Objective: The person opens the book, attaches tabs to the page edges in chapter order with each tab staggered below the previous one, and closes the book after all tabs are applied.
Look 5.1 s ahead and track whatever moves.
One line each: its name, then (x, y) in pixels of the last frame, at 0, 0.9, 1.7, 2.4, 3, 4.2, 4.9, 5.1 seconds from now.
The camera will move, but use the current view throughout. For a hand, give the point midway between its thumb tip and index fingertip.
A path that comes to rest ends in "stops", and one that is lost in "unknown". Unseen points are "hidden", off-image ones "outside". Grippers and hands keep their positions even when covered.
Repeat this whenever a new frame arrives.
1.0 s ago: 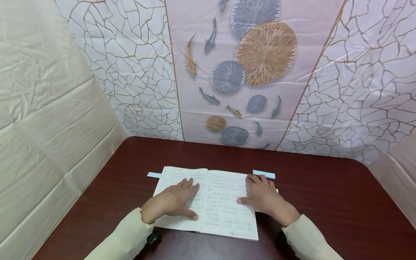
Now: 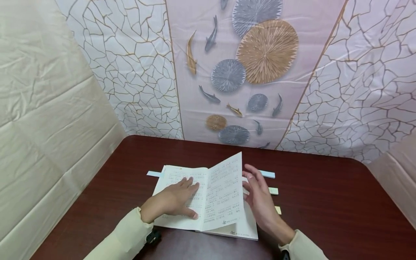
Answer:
right hand: (248, 169) (210, 208) (205, 211) (210, 208) (241, 183) (245, 169) (208, 203) (206, 203)

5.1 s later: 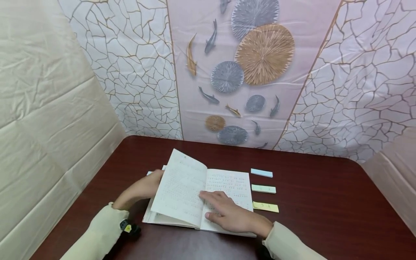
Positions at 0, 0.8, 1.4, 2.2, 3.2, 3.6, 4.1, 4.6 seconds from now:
green sticky tab pad: (264, 189) (264, 189) (264, 189) (264, 189) (262, 189) (245, 191) (222, 209) (221, 210)
left hand: (182, 179) (165, 186) (193, 192) (201, 197) (201, 197) (201, 197) (201, 197) (212, 201)
right hand: (206, 202) (207, 204) (210, 204) (212, 200) (267, 191) (251, 193) (230, 208) (229, 211)

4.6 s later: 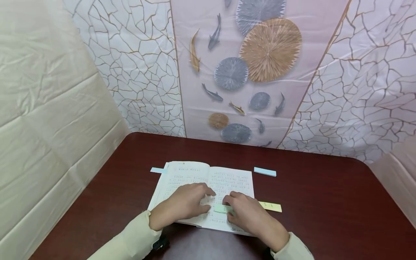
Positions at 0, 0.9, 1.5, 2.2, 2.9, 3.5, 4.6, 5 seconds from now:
single green sticky tab: hidden hidden (224, 208) (262, 196) stops
left hand: (214, 200) (218, 206) (221, 209) (221, 209) (221, 209) (221, 208) (221, 210) (221, 206)
right hand: (231, 210) (225, 207) (229, 209) (260, 195) (261, 194) (260, 192) (232, 209) (231, 212)

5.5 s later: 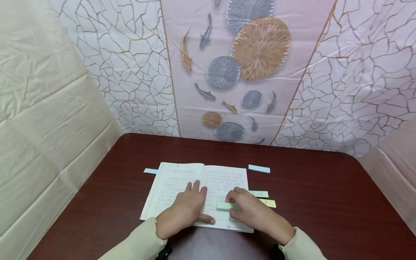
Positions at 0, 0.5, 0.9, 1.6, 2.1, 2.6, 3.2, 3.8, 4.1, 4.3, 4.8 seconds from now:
green sticky tab pad: (227, 207) (257, 179) (260, 183) (264, 185) (267, 186) stops
single green sticky tab: (257, 194) (257, 194) (257, 194) (257, 194) hidden hidden (236, 188) (201, 156) (172, 153) (156, 163) (153, 171)
right hand: (234, 206) (259, 180) (267, 183) (250, 172) (239, 178) (235, 169) (229, 180) (214, 181) (205, 188) (202, 192) (200, 196)

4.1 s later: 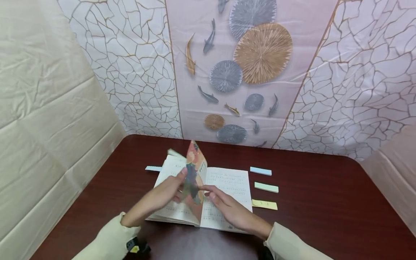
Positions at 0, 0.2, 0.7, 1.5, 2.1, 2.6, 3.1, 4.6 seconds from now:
single green sticky tab: (176, 154) (160, 164) (157, 171) (152, 184) stops
left hand: (196, 180) (183, 186) (164, 198) (201, 193) (203, 196) unknown
right hand: (208, 189) (205, 192) (203, 196) (207, 201) (220, 186) (241, 182) (240, 183) (210, 198)

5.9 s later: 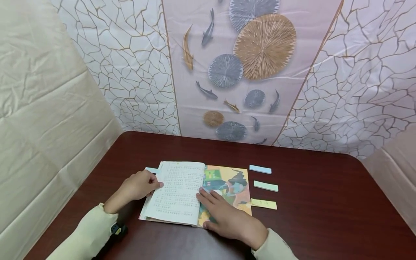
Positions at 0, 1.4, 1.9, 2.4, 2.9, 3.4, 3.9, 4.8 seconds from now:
left hand: (163, 187) (203, 197) (204, 197) (204, 197) (204, 197) (203, 198) (202, 187) (164, 182)
right hand: (203, 208) (206, 203) (238, 179) (239, 182) (237, 183) (241, 157) (212, 195) (199, 207)

